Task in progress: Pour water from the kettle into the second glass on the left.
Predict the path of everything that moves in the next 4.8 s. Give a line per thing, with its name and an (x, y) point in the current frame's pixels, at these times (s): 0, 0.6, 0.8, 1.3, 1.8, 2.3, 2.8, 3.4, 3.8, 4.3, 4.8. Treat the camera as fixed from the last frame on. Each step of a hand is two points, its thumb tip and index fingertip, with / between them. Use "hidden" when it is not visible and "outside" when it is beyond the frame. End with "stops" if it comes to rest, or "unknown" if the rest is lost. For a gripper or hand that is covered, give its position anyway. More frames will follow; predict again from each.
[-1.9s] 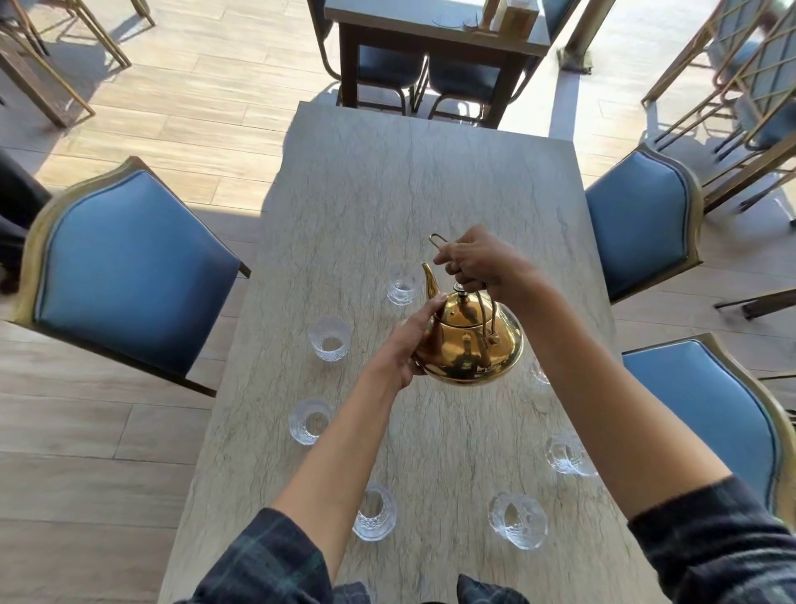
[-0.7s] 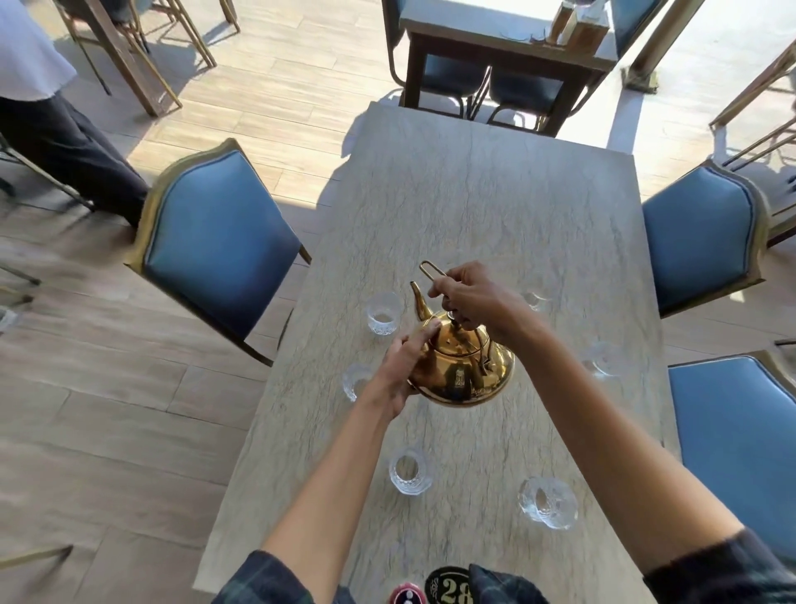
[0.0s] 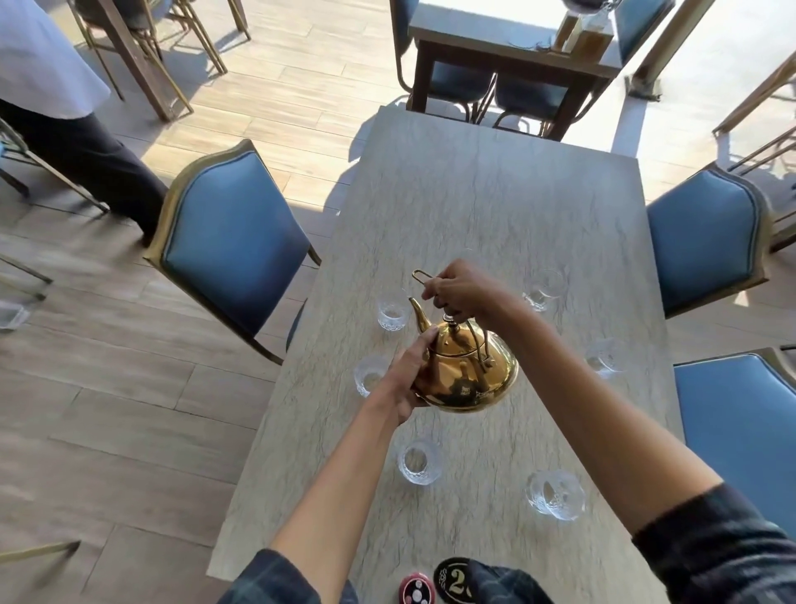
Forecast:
gold metal kettle: (463, 366) (466, 366) (468, 366) (470, 367) (470, 367) (472, 366) (472, 365) (473, 363) (471, 363) (466, 366) (465, 390)
left hand: (437, 326)/(449, 348) (440, 326)/(452, 345) (442, 327)/(454, 346) (444, 329)/(456, 349) (444, 329)/(457, 351) (445, 326)/(459, 347) (444, 324)/(458, 345) (446, 322)/(460, 344) (445, 323)/(457, 343) (443, 327)/(452, 347) (448, 346)/(433, 358)
right hand: (428, 287)/(425, 304) (429, 286)/(426, 303) (432, 287)/(428, 303) (432, 287)/(429, 304) (432, 285)/(430, 304) (432, 283)/(430, 301) (432, 282)/(429, 300) (434, 280)/(431, 299) (432, 280)/(429, 299) (432, 284)/(430, 303) (444, 309)/(438, 329)

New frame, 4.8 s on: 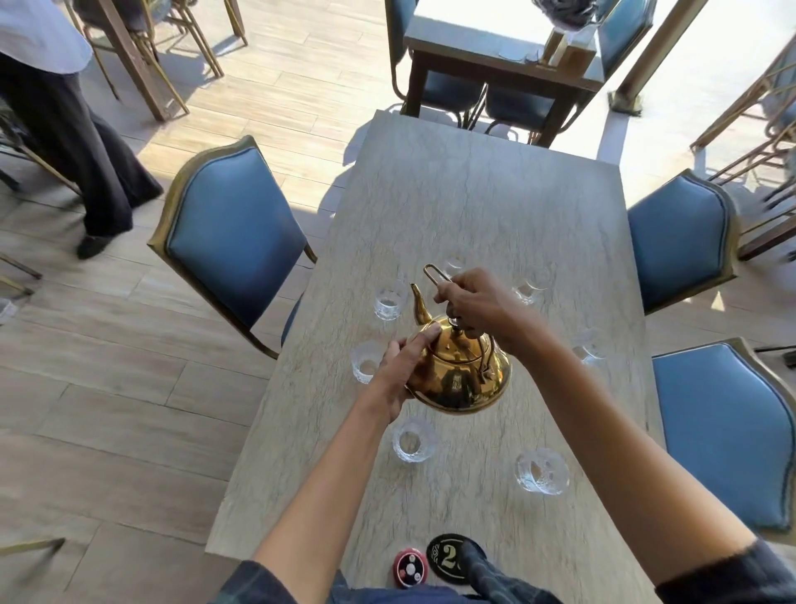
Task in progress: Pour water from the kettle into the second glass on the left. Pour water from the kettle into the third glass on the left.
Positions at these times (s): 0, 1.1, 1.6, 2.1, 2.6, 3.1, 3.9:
gold metal kettle: (458, 366) (442, 444) (448, 447) (447, 448) (446, 450) (448, 446) (447, 442)
left hand: (443, 326)/(427, 342) (416, 396)/(420, 412) (419, 397)/(431, 416) stops
right hand: (439, 286)/(434, 306) (399, 358)/(397, 377) (405, 359)/(403, 380) (403, 360)/(402, 382) (402, 364)/(402, 384) (404, 359)/(403, 380) (402, 353)/(401, 377)

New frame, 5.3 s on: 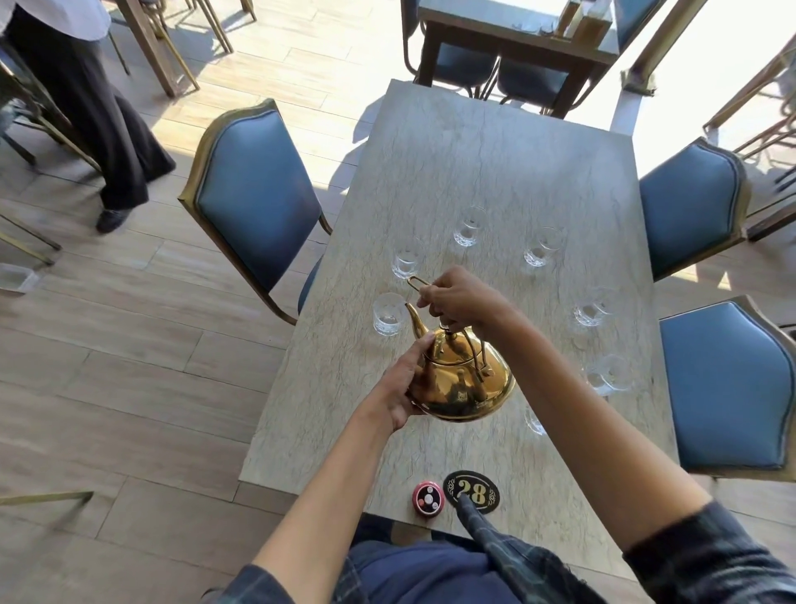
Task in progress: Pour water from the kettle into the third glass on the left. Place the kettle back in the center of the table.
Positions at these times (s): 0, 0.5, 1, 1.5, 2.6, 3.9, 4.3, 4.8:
gold metal kettle: (459, 374) (450, 394) (501, 450) (522, 483) (536, 495) (548, 488) stops
left hand: (436, 335)/(446, 356) (438, 349)/(419, 359) (486, 404)/(458, 408) (490, 435)/(502, 458) (504, 443)/(516, 468) (513, 434)/(523, 455) (513, 433)/(521, 454) (517, 432)/(527, 452)
right hand: (424, 292)/(421, 312) (440, 319)/(433, 339) (483, 372)/(478, 394) (484, 393)/(481, 413) (492, 402)/(488, 421) (503, 397)/(499, 414) stops

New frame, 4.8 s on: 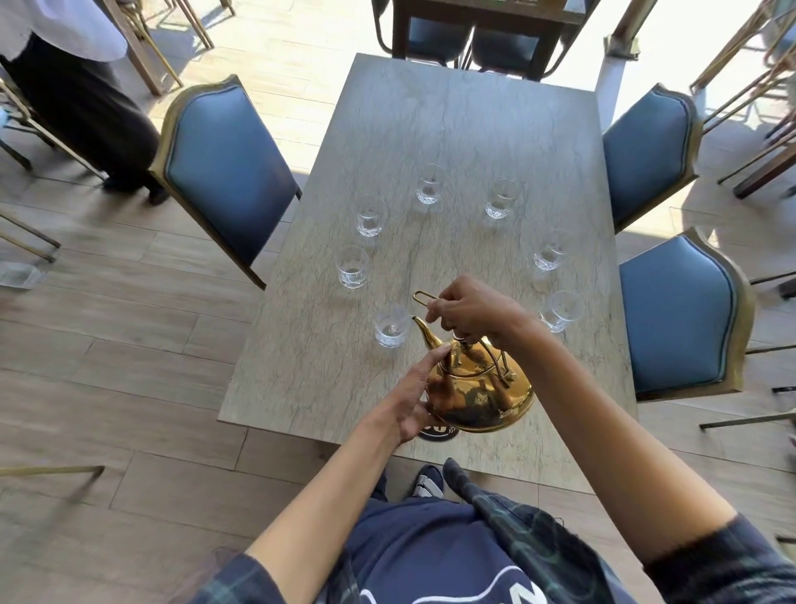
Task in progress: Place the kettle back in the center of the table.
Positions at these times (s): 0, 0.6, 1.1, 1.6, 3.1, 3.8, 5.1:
gold metal kettle: (478, 385) (471, 383) (471, 383) (461, 384) (498, 393) (461, 294) (452, 263)
left hand: (452, 345)/(466, 365) (446, 344)/(458, 364) (444, 346)/(456, 365) (437, 350)/(450, 370) (497, 351)/(466, 350) (453, 267)/(441, 279) (451, 246)/(428, 268)
right hand: (430, 303)/(429, 321) (424, 305)/(425, 324) (424, 305)/(423, 322) (417, 307)/(417, 325) (517, 326)/(500, 338) (477, 227)/(462, 234) (464, 224)/(454, 224)

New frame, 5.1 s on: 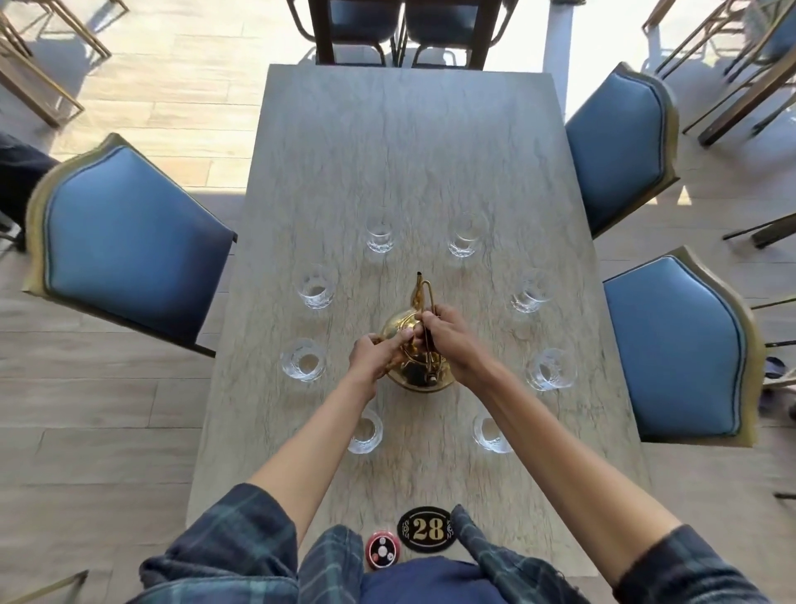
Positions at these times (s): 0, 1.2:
gold metal kettle: (419, 352) (423, 329)
left hand: (415, 330)/(393, 340) (417, 315)/(405, 327)
right hand: (425, 314)/(413, 319) (433, 288)/(418, 297)

